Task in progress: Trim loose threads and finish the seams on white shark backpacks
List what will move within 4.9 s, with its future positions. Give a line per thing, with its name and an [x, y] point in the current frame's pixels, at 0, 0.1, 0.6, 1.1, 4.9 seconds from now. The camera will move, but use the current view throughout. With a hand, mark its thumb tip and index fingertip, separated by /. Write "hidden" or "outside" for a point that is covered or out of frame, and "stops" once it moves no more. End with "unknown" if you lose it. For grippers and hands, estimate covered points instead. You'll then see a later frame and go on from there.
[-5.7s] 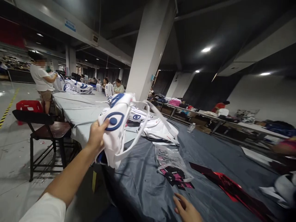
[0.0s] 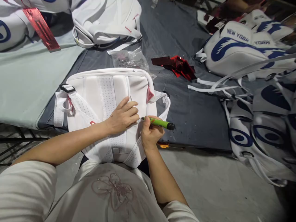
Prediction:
white shark backpack: [110, 117] [110, 116] [109, 114] [111, 113] [117, 135]
green thread burner pen: [159, 123] [161, 122] [158, 115] [160, 113] [152, 123]
left hand: [140, 120]/[135, 118] [139, 119]/[135, 117] [138, 118]/[135, 118] [139, 118]/[134, 118] [126, 103]/[142, 89]
right hand: [147, 117]/[145, 119] [147, 117]/[145, 119] [146, 111]/[145, 115] [146, 111]/[146, 116] [138, 118]/[146, 102]

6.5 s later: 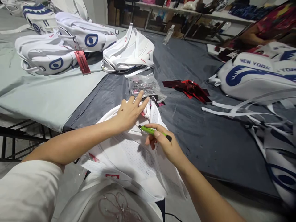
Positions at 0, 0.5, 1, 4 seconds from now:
white shark backpack: [134, 151] [132, 151] [133, 151] [130, 140]
green thread burner pen: [155, 133] [146, 133] [147, 135] [144, 137]
left hand: [136, 117]/[148, 99] [135, 116]/[146, 98] [136, 116]/[146, 99] [126, 119]/[145, 100]
right hand: [153, 130]/[144, 128] [143, 134]/[138, 129] [145, 135]/[137, 130] [138, 139]/[135, 130]

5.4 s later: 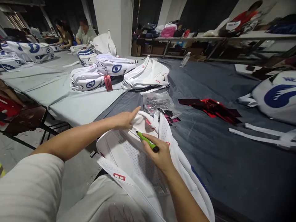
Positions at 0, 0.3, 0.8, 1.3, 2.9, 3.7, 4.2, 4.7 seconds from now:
white shark backpack: [148, 166] [148, 166] [147, 166] [147, 166] [146, 165] [140, 144] [143, 149] [140, 159]
green thread burner pen: [147, 141] [146, 136] [143, 136] [142, 135] [142, 133] [143, 135] [144, 136] hidden
right hand: [144, 141]/[141, 135] [143, 135]/[140, 131] [140, 134]/[138, 129] stops

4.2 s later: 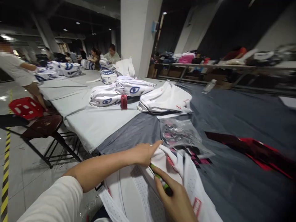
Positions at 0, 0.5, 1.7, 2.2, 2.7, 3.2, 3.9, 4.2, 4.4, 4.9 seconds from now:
white shark backpack: [155, 191] [150, 206] [156, 196] [154, 216] stops
green thread burner pen: [161, 179] hidden hidden outside outside outside [227, 215] [230, 193] [218, 182] [229, 200]
black card with pink bear: hidden hidden hidden [207, 198] [194, 207] [181, 187] [174, 184] [171, 168] [178, 177] [189, 210]
black printed card: hidden hidden hidden [211, 200] [199, 212] [190, 195] [191, 198] [211, 164] [204, 161] hidden
left hand: [149, 160]/[159, 139] [146, 156]/[157, 140] [149, 159]/[159, 140] [202, 208]/[196, 201] [193, 212]/[187, 204] [176, 179]/[174, 178] [172, 170]/[166, 170] [166, 164]/[167, 166] [160, 167]/[168, 170] [169, 196]/[185, 208]
right hand: [154, 175]/[150, 167] [221, 170]/[207, 160] unknown

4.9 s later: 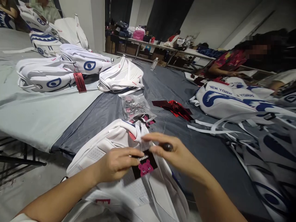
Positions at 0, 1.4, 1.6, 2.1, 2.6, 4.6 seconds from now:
white shark backpack: [127, 176] [118, 173] [122, 174] [124, 166] [250, 160] [224, 161]
green thread burner pen: [165, 147] [135, 142] [161, 156] [178, 188] hidden hidden
left hand: [131, 162]/[141, 166] [104, 150]/[102, 134] [101, 150]/[100, 135] unknown
right hand: [149, 147]/[144, 143] [109, 145]/[109, 143] [133, 155]/[130, 157] [177, 197]/[175, 178] outside outside

